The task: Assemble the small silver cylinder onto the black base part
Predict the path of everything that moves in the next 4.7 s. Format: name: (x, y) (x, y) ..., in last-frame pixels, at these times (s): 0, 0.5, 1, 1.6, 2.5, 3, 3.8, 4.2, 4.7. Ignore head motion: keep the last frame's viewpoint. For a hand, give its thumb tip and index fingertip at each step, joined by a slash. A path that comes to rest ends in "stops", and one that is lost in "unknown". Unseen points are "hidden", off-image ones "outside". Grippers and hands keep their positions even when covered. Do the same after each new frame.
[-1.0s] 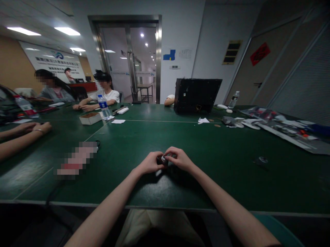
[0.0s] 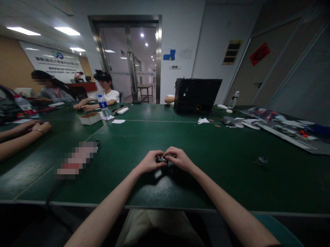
left hand: (166, 165)/(166, 160) (168, 165)/(165, 159) (167, 165)/(165, 159) (167, 167)/(164, 160) (166, 158)/(163, 160) (164, 157)/(164, 159) (166, 159)/(163, 160) stops
right hand: (166, 157)/(164, 158) (165, 158)/(165, 158) (165, 157)/(165, 157) (165, 158)/(165, 157) (166, 155)/(162, 151) (164, 167)/(161, 151) (165, 167)/(164, 152) stops

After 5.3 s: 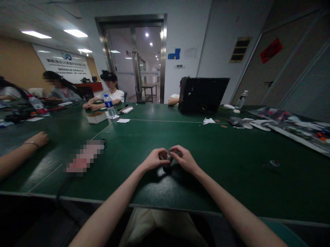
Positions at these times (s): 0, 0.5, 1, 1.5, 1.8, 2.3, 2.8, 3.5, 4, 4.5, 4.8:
silver metal cylinder: (168, 161) (168, 159) (170, 160) (170, 160) (170, 163) (169, 162) (169, 159) (169, 155) stops
left hand: (171, 163)/(170, 157) (170, 164)/(170, 158) (171, 165)/(172, 158) (171, 164)/(171, 158) (172, 161)/(172, 159) (171, 156)/(172, 158) (170, 154)/(169, 154) (167, 151)/(166, 152) (167, 152)/(167, 152) (168, 151)/(168, 153) (169, 154)/(168, 155)
right hand: (171, 154)/(170, 153) (171, 155)/(171, 156) (173, 154)/(169, 152) (171, 156)/(171, 157) (173, 154)/(172, 155) (174, 154)/(174, 156) (173, 152)/(172, 156) (168, 167)/(166, 150) stops

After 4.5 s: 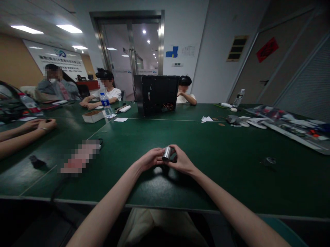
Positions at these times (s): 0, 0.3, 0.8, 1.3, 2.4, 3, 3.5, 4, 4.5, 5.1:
left hand: (165, 151)/(166, 152) (167, 154)/(165, 155) (168, 156)/(169, 154) (167, 152)/(172, 155) (169, 162)/(173, 155) (170, 158)/(174, 152) (168, 151)/(170, 154) (167, 152)/(171, 155) stops

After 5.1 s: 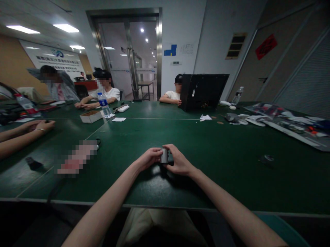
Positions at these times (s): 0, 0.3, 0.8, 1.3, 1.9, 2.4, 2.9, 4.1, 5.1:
silver metal cylinder: (164, 156) (163, 156) (163, 157) (162, 156) (165, 159) (165, 160) (163, 161) hidden (310, 187)
tiny metal screw: hidden hidden hidden hidden hidden hidden hidden (171, 165) (163, 154)
left hand: (165, 153)/(167, 153) (164, 152)/(167, 153) (166, 158)/(166, 153) (165, 161)/(165, 153) (166, 165)/(168, 157) (165, 168)/(168, 156) (158, 163)/(164, 156) (154, 157)/(160, 154) (154, 158)/(160, 156)
right hand: (166, 164)/(163, 148) (163, 164)/(164, 150) (164, 164)/(164, 150) (163, 162)/(162, 151) (168, 152)/(167, 153) (173, 164)/(170, 165) (168, 165)/(165, 157) unknown

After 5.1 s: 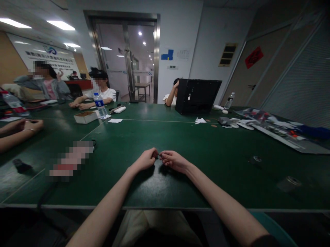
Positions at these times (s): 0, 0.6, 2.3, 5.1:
short black round base part: (255, 161) (255, 161) (255, 161) (233, 151)
right hand: (161, 155)/(159, 156) (164, 152)/(163, 153) (165, 158)/(163, 153) (233, 152)/(232, 151)

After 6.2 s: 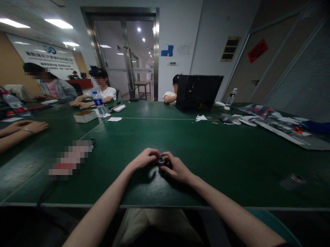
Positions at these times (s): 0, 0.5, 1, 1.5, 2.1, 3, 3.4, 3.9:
left hand: (156, 160)/(161, 161) (163, 163)/(163, 161) (163, 161)/(163, 160) stops

